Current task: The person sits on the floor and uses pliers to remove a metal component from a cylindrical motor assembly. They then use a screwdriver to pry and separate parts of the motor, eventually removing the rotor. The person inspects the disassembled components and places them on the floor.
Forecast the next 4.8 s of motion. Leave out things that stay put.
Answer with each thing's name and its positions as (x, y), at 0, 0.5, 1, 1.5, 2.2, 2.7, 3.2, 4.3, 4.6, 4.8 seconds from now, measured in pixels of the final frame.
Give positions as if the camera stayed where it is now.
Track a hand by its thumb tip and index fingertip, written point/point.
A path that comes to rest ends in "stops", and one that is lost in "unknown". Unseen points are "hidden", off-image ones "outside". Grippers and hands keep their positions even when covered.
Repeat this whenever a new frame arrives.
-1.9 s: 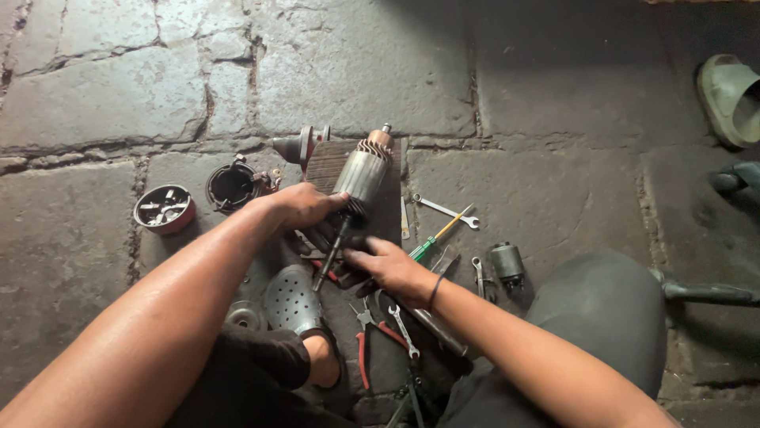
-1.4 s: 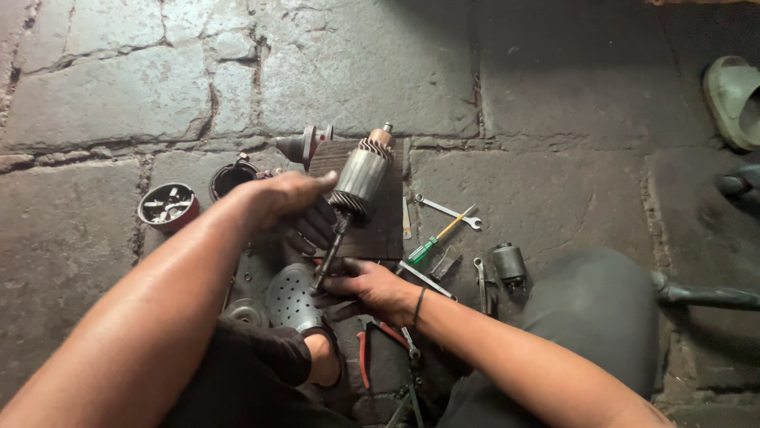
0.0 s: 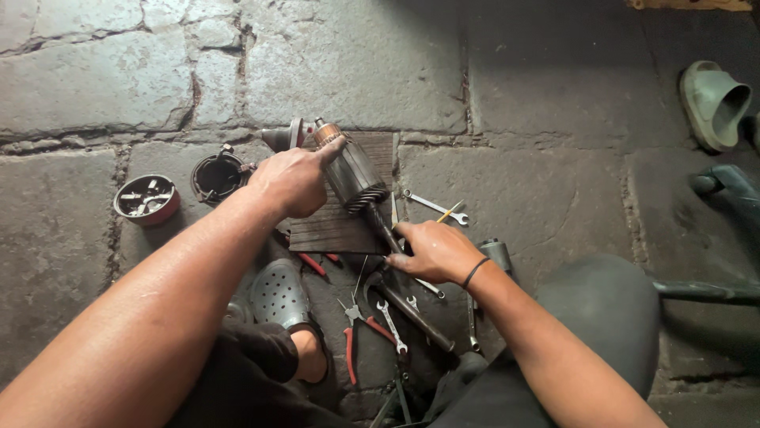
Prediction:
motor armature rotor with shaft: (353, 175) (351, 177) (354, 172) (353, 177) (352, 181) (350, 181) (350, 192) (349, 201) stops
left hand: (306, 190)/(338, 135) (314, 187)/(325, 146) (327, 184)/(319, 152) (328, 187)/(314, 155) (328, 201)/(330, 152) (325, 201)/(324, 150) (318, 211)/(329, 160) (318, 221)/(335, 170) stops
right hand: (389, 261)/(403, 235) (400, 248)/(407, 238) (398, 207)/(406, 194) (395, 206)/(399, 205) (411, 190)/(415, 175) (408, 195)/(416, 184) (409, 202)/(417, 193) (409, 216)/(416, 200) stops

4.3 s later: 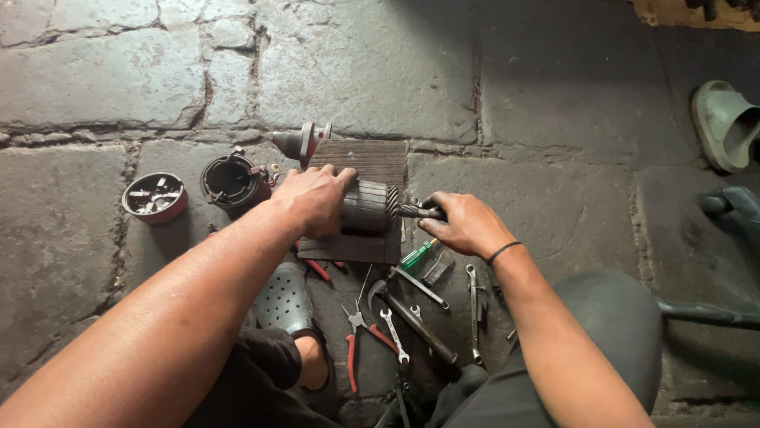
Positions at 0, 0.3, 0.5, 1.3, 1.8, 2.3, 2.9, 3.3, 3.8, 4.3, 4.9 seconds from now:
motor armature rotor with shaft: (362, 206) (364, 205) (364, 204) (372, 186) (372, 184) (372, 190) (375, 192) stops
left hand: (331, 224)/(350, 173) (328, 223)/(350, 170) (329, 223)/(351, 169) (336, 191)/(358, 149) (344, 210)/(354, 154) (339, 213)/(351, 155) (355, 223)/(344, 169) (355, 232)/(342, 167) (356, 235)/(340, 177) (354, 234)/(339, 176) (357, 243)/(342, 174)
right hand: (422, 223)/(429, 207) (422, 224)/(431, 212) (420, 223)/(429, 212) (432, 201)/(433, 192) (429, 195)/(439, 188) (450, 183)/(460, 188) (445, 190)/(457, 191) (440, 195)/(451, 194) (384, 226)/(405, 175) (370, 255)/(374, 190) (432, 227)/(436, 180)

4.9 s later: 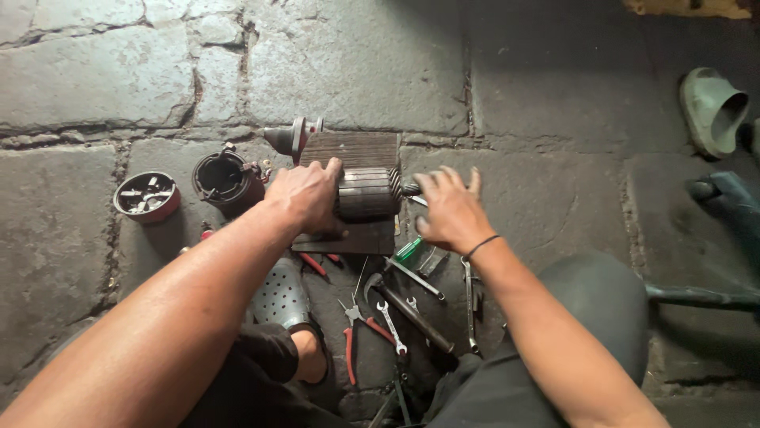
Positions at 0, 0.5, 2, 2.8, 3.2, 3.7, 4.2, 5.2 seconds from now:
motor armature rotor with shaft: (363, 193) (358, 209) (183, 339) (223, 368) (228, 368) (230, 371) (230, 371) hidden
starter drive pinion gear: hidden hidden (188, 280) (188, 280) (188, 280) (188, 280) (191, 279) (227, 67)
left hand: (345, 239)/(328, 171) (340, 231)/(365, 182) (200, 316)/(198, 350) (237, 346)/(232, 381) (230, 336)/(189, 380) (220, 314)/(183, 331) (206, 267)/(173, 277) (164, 7)/(232, 56)
right hand: (421, 221)/(423, 174) (396, 223)/(394, 212) (505, 186)/(511, 170) (460, 185)/(461, 170) (452, 190)/(454, 171) (455, 193)/(459, 175) (463, 198)/(465, 181) (459, 210)/(461, 193)

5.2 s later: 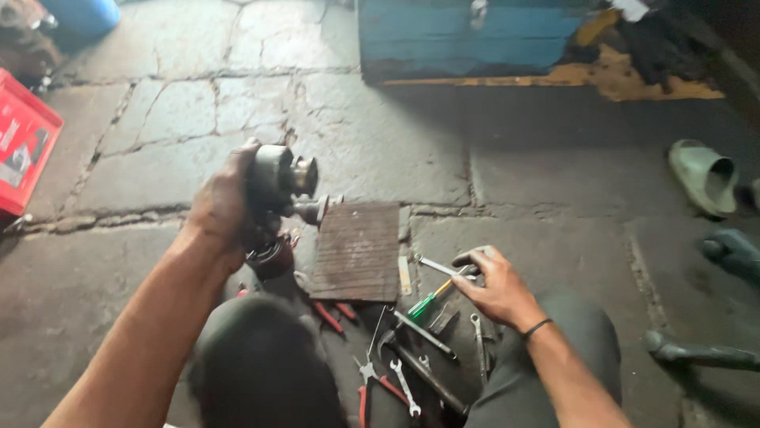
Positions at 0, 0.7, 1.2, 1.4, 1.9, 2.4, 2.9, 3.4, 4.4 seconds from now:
starter drive pinion gear: (278, 177) (436, 251) (438, 247) (434, 249) (433, 252) (434, 253) (434, 253) (439, 259) (426, 255)
left hand: (246, 146)/(282, 170) (410, 216)/(441, 262) (433, 237)/(434, 240) (420, 235)/(434, 239) (423, 253)/(427, 236) (425, 252)/(432, 236) (429, 253)/(430, 234) (455, 280)/(422, 225) (443, 266)/(418, 235)
right hand: (455, 279)/(457, 265) (475, 243)/(431, 228) (467, 239)/(438, 229) (462, 245)/(433, 230) (459, 250)/(434, 234) (462, 249)/(438, 235) (463, 248)/(435, 233) (468, 253)/(438, 240) (457, 247)/(424, 246)

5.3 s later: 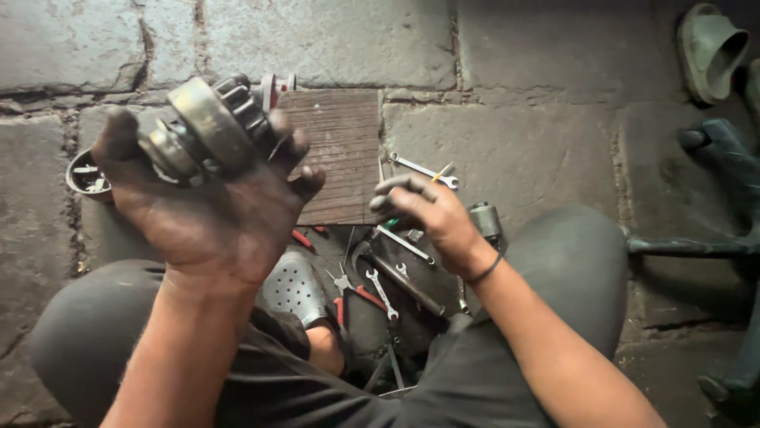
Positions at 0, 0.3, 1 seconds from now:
starter drive pinion gear: (209, 128) (216, 173) (181, 194)
left hand: (113, 110)/(236, 107) (107, 127)/(224, 95) (99, 166)/(177, 136)
right hand: (397, 192)/(379, 194) (361, 285)/(374, 273) (363, 300)/(372, 280)

